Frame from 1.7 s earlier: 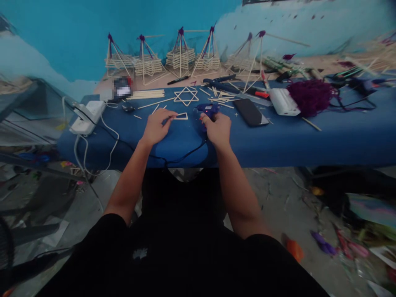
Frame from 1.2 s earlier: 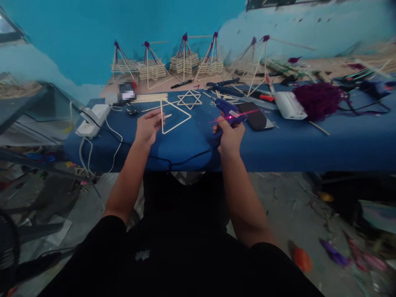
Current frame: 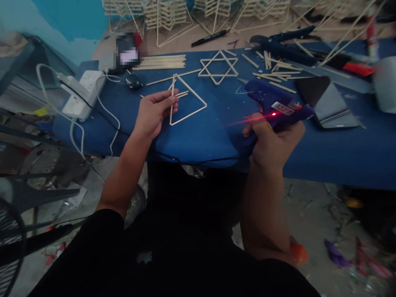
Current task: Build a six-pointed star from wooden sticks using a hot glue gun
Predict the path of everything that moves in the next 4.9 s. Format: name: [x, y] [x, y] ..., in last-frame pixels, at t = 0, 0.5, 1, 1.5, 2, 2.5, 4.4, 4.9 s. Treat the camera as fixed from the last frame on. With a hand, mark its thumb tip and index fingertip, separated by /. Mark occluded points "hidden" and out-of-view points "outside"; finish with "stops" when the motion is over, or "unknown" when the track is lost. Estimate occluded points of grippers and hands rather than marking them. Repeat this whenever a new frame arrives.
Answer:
wooden stick triangle: [184, 101] [184, 97] [186, 117] stops
blue hot glue gun: [277, 107] [274, 107] [278, 107] [266, 104] [252, 88] hidden [255, 95] [253, 94]
left hand: [174, 97]/[175, 93] [181, 99]/[179, 94] [156, 118]/[166, 114] [183, 133]/[182, 129] [195, 140]/[196, 137] [190, 140]/[194, 136] [211, 128]/[210, 123] [212, 120]/[212, 122]
right hand: [248, 112]/[249, 117] [246, 114]/[251, 119] [251, 114]/[257, 116] [247, 112]/[250, 117] [245, 108]/[246, 110] unknown

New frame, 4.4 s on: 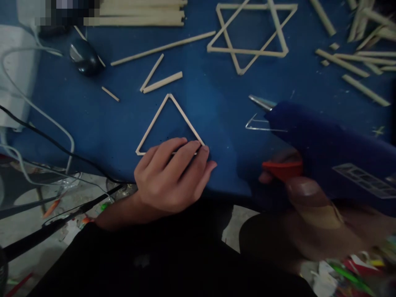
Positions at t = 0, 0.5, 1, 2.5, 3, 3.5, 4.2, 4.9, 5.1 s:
wooden stick triangle: [171, 133] [176, 132] [177, 137] [160, 151] [136, 153] [134, 188] [160, 235] [153, 195] [165, 136]
blue hot glue gun: [334, 157] [329, 156] [343, 156] [280, 152] stops
left hand: [213, 161]/[212, 154] [216, 150]/[216, 152] [201, 170]/[210, 169] [137, 169]/[146, 174] [117, 176]/[127, 179] [104, 204]/[114, 208] [117, 234]/[130, 262] [106, 213]/[118, 209] [120, 151]/[134, 148]
right hand: [263, 164]/[273, 167] [270, 159]/[280, 163] [279, 150]/[261, 163] [198, 168]/[186, 151] [198, 200]/[184, 198] [154, 250]/[145, 205] outside/[156, 258] outside [310, 190]/[294, 179]

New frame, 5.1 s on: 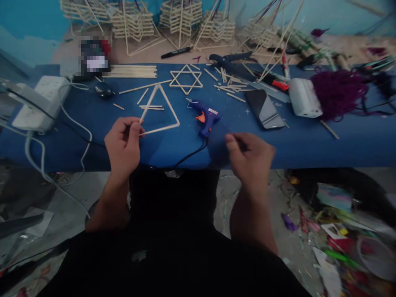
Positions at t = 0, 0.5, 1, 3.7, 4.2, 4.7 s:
wooden stick triangle: [158, 115] [161, 123] [170, 128] [159, 129] [164, 127] [166, 131]
blue hot glue gun: [206, 115] [207, 114] [252, 102] hidden [213, 105] [214, 104]
left hand: [137, 122]/[142, 125] [142, 122]/[145, 121] [156, 115]/[158, 113] [169, 145]/[171, 147] [161, 144]/[166, 146] [160, 149]/[168, 145]
right hand: [229, 135]/[227, 139] [206, 124]/[215, 130] [235, 116]/[240, 114] unknown

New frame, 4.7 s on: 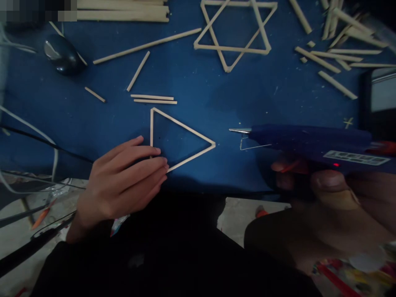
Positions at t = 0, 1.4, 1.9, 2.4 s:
wooden stick triangle: [173, 144] [183, 130] [184, 130] [197, 151]
left hand: [161, 173]/[173, 175] [175, 173]/[195, 169] [182, 167]/[199, 163] [176, 158]/[190, 166]

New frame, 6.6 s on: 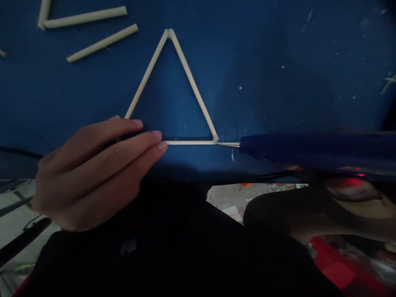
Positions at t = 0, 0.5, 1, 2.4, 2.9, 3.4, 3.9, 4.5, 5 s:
wooden stick triangle: [168, 106] [168, 113] [161, 118] hidden hidden hidden hidden hidden hidden
left hand: [141, 166]/[170, 158] [145, 158]/[178, 162] [129, 144]/[160, 141] unknown

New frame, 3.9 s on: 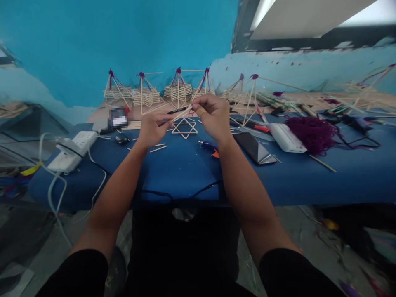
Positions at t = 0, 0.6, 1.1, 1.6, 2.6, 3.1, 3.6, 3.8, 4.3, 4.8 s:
wooden stick triangle: [182, 114] [174, 109] [179, 108] [180, 111] [175, 119] [172, 124] stops
left hand: [170, 122]/[177, 119] [165, 116]/[166, 114] [174, 119]/[172, 116] [170, 116]/[171, 115] [170, 118]/[170, 119] [174, 124]/[174, 124] [175, 122]/[174, 126] [176, 121]/[173, 128] [178, 124]/[175, 130] [178, 124]/[175, 131]
right hand: [191, 105]/[189, 105] [190, 103]/[191, 110] [176, 118]/[174, 115] [183, 113]/[183, 120] [179, 120]/[178, 121] [175, 125]/[175, 126] [176, 126]/[175, 127] [177, 121]/[176, 122] stops

